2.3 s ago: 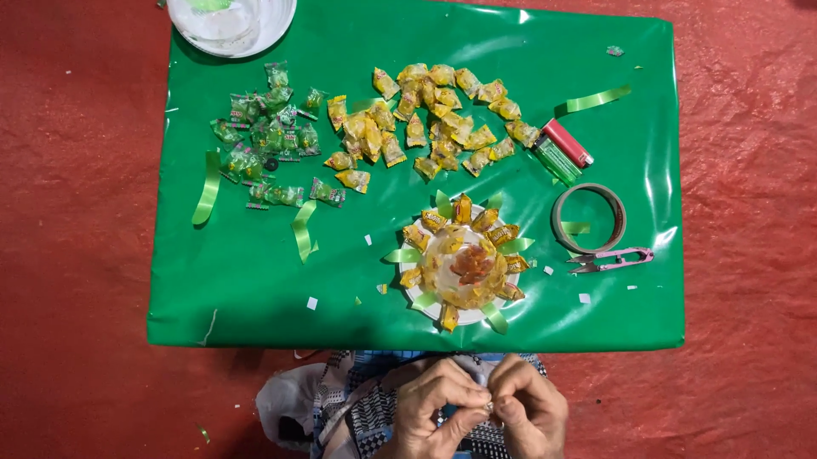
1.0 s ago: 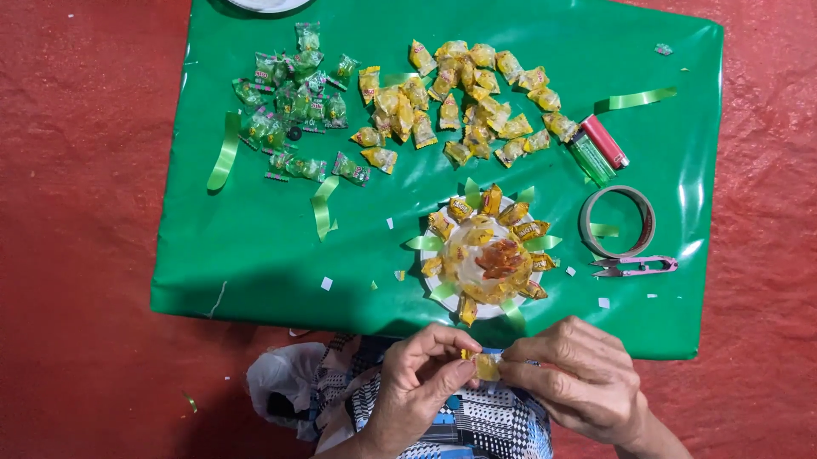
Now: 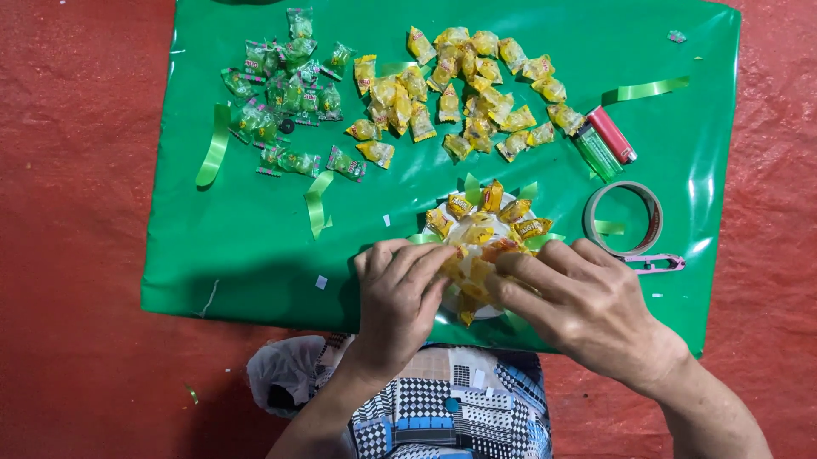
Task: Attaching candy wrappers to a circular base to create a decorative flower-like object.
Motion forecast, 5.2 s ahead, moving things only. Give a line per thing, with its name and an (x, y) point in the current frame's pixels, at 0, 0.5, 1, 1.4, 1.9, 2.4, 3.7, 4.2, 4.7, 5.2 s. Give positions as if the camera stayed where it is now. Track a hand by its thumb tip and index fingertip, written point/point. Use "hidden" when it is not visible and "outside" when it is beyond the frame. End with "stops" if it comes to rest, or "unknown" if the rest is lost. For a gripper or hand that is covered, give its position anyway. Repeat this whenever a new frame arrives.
pile of yellow wrapped candies: (462, 94) (462, 94) (462, 94) (462, 94) (462, 94) (462, 94) (462, 94) (462, 94) (486, 101) (485, 130)
left hand: (448, 275)/(451, 244) (449, 272)/(450, 244) (450, 269)/(452, 249) (453, 269)/(454, 249) (454, 273)/(458, 249) (455, 273)/(459, 248) (414, 242)/(405, 222) (381, 114)/(378, 87) (455, 128)/(460, 86) (564, 127)/(587, 60)
right hand: (493, 285)/(488, 272) (482, 270)/(488, 268) (470, 270)/(480, 265) (475, 259)/(483, 260) (594, 255)/(591, 249) (599, 266)/(594, 260) (589, 248)/(585, 238) (595, 252)/(589, 243) (588, 253)/(583, 246) (596, 252)/(589, 248)

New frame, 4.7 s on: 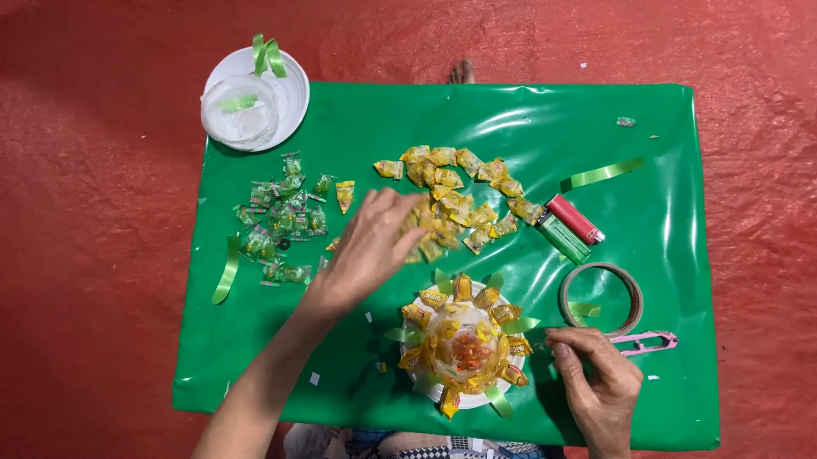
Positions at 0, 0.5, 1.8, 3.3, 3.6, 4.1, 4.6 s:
yellow wrapped candy: (357, 258) (357, 258) (357, 258) (357, 258) (350, 261) (382, 252) (377, 252)
pile of yellow wrapped candies: (449, 204) (456, 225) (381, 248) (430, 220) (449, 217) (452, 221) (455, 226)
yellow wrapped candy: (345, 195) (345, 195) (345, 195) (345, 195) (345, 195) (345, 195) (378, 205)
left hand: (422, 231)/(424, 195) (524, 219)/(536, 159) (265, 200)/(271, 191) (223, 200)/(230, 197) (199, 203)/(210, 196) (212, 202)/(220, 196) (221, 202)/(228, 198)
right hand: (556, 343)/(552, 335) (562, 342)/(556, 338) (377, 294)/(352, 216) (382, 257)/(392, 235) (333, 284)/(329, 254) (365, 250)/(375, 232) (376, 220)/(377, 198)

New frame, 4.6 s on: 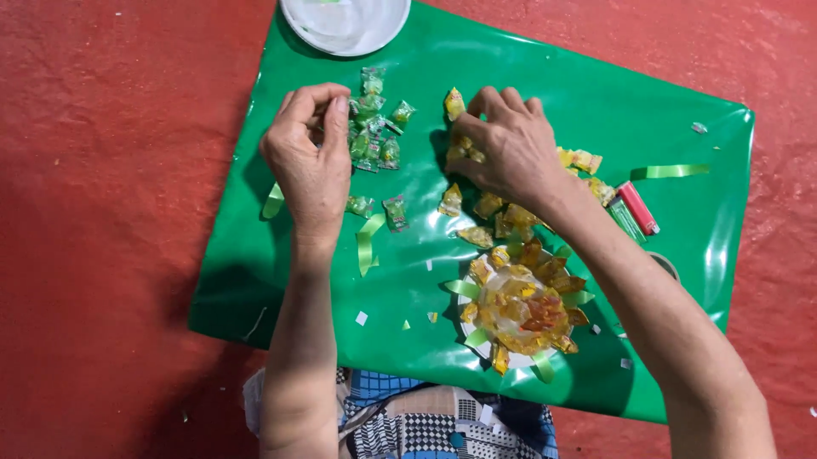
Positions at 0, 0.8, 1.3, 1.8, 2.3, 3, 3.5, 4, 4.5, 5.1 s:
green ribbon piece: (365, 252) (365, 252) (368, 257) (372, 262) (527, 431) (525, 398) (475, 247) (470, 243) (471, 247) (478, 251)
pile of yellow wrapped candies: (523, 191) (529, 174) stops
yellow wrapped candy: (457, 150) (471, 159) stops
left hand: (335, 95)/(345, 93) (364, 116)/(372, 113) (368, 247)/(353, 221) (361, 249)/(352, 244) (532, 434)/(522, 396) (527, 396)/(530, 386) (463, 243)/(465, 247) (462, 229)/(461, 238) (463, 233)/(461, 243) (476, 234)/(461, 249)
right hand: (449, 166)/(458, 143) (643, 231)/(648, 211) (704, 344)/(702, 329) (685, 377)/(685, 362) outside/(525, 451) (538, 405)/(533, 388) (582, 398)/(575, 387) (581, 406)/(574, 393) (576, 401)/(571, 390) (576, 398)/(572, 388)

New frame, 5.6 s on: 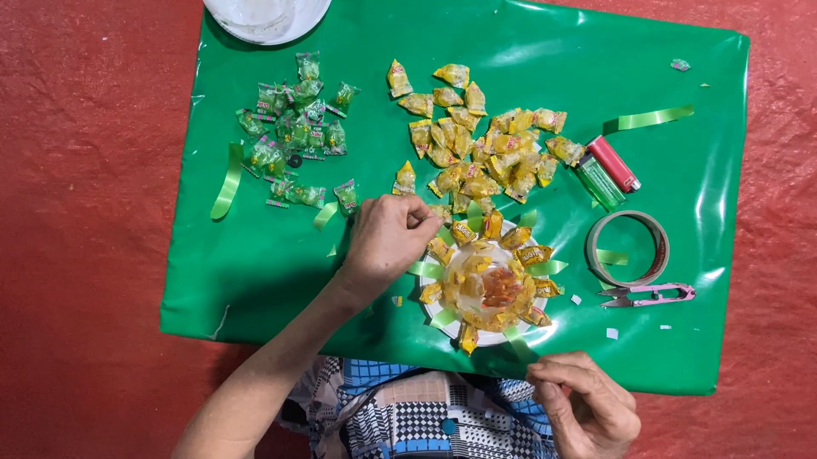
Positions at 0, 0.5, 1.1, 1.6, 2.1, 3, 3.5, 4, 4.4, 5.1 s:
yellow wrapped candy: (405, 179) (405, 179) (405, 179) (405, 179) (405, 179) (388, 167) (401, 296) outside (511, 450) (495, 409)
yellow wrapped candy: (440, 213) (440, 213) (440, 213) (440, 213) (432, 207) (418, 198) stops
left hand: (438, 216)/(426, 234) (440, 213)/(410, 240) (433, 209)/(431, 216) (374, 191)/(375, 180) (413, 215)/(422, 186) (391, 174)/(386, 162) (413, 312)/(403, 288) (525, 458)/(528, 449) (501, 456)/(498, 432) (497, 421)/(479, 389)
right hand: (539, 378)/(538, 368) (544, 380)/(540, 368) (565, 380)/(561, 369) (653, 348)/(649, 340) (651, 312)/(655, 300) (646, 310)/(643, 303) (673, 340)/(678, 329) outside/(533, 434) (538, 454)/(536, 434) (519, 425)/(518, 409)

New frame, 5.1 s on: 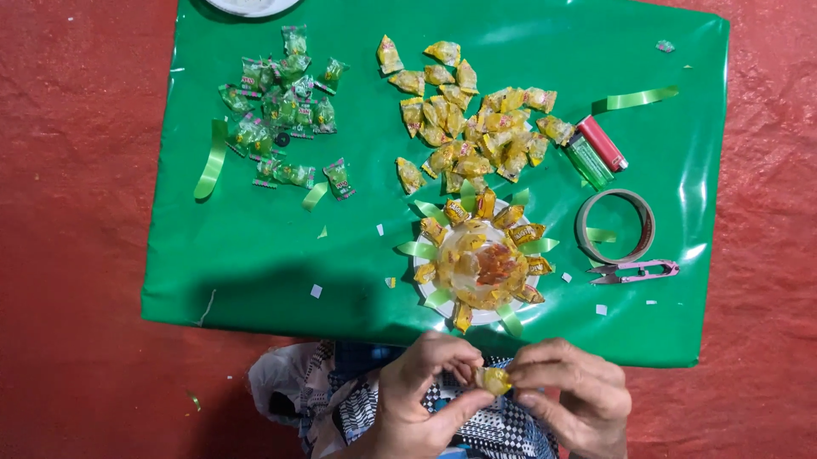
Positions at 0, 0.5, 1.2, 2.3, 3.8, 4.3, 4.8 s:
yellow wrapped candy: (493, 380) (495, 377) (499, 353) (467, 292) stops
left hand: (495, 391)/(477, 359) (483, 379)/(476, 352) (464, 360)/(451, 343) (462, 298)/(453, 282) (462, 299)/(456, 277) stops
right hand: (516, 395)/(515, 379) (517, 377)/(514, 366) (524, 363)/(524, 358) (480, 273)/(485, 275) (484, 280)/(483, 287) (487, 283)/(478, 286) (483, 285)/(471, 279)

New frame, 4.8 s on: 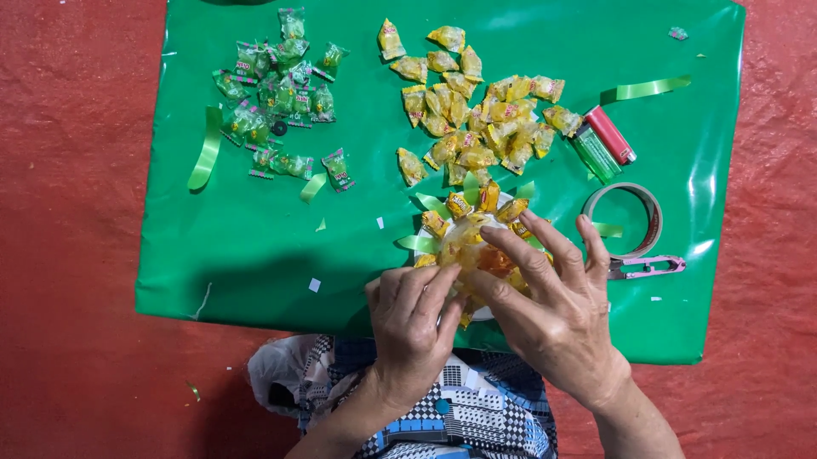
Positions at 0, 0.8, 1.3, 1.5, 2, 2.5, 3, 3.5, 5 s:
yellow wrapped candy: (466, 288) (465, 286) (460, 287) (460, 284) (462, 279) (466, 281) (488, 301) (773, 411) hidden
left hand: (459, 292)/(453, 265) (459, 292)/(454, 266) (456, 292)/(452, 267) (458, 292)/(450, 269) (459, 288)/(448, 272) (475, 288)/(460, 267) (485, 304)/(487, 283) (546, 322)/(559, 315) (449, 290)/(442, 277)
right hand: (481, 281)/(469, 275) (475, 277)/(477, 282) (473, 284)/(478, 298) (457, 298)/(474, 297) (458, 293)/(483, 298) (523, 288)/(491, 280) (518, 310)/(495, 306) (669, 388)/(678, 357) (475, 276)/(489, 285)

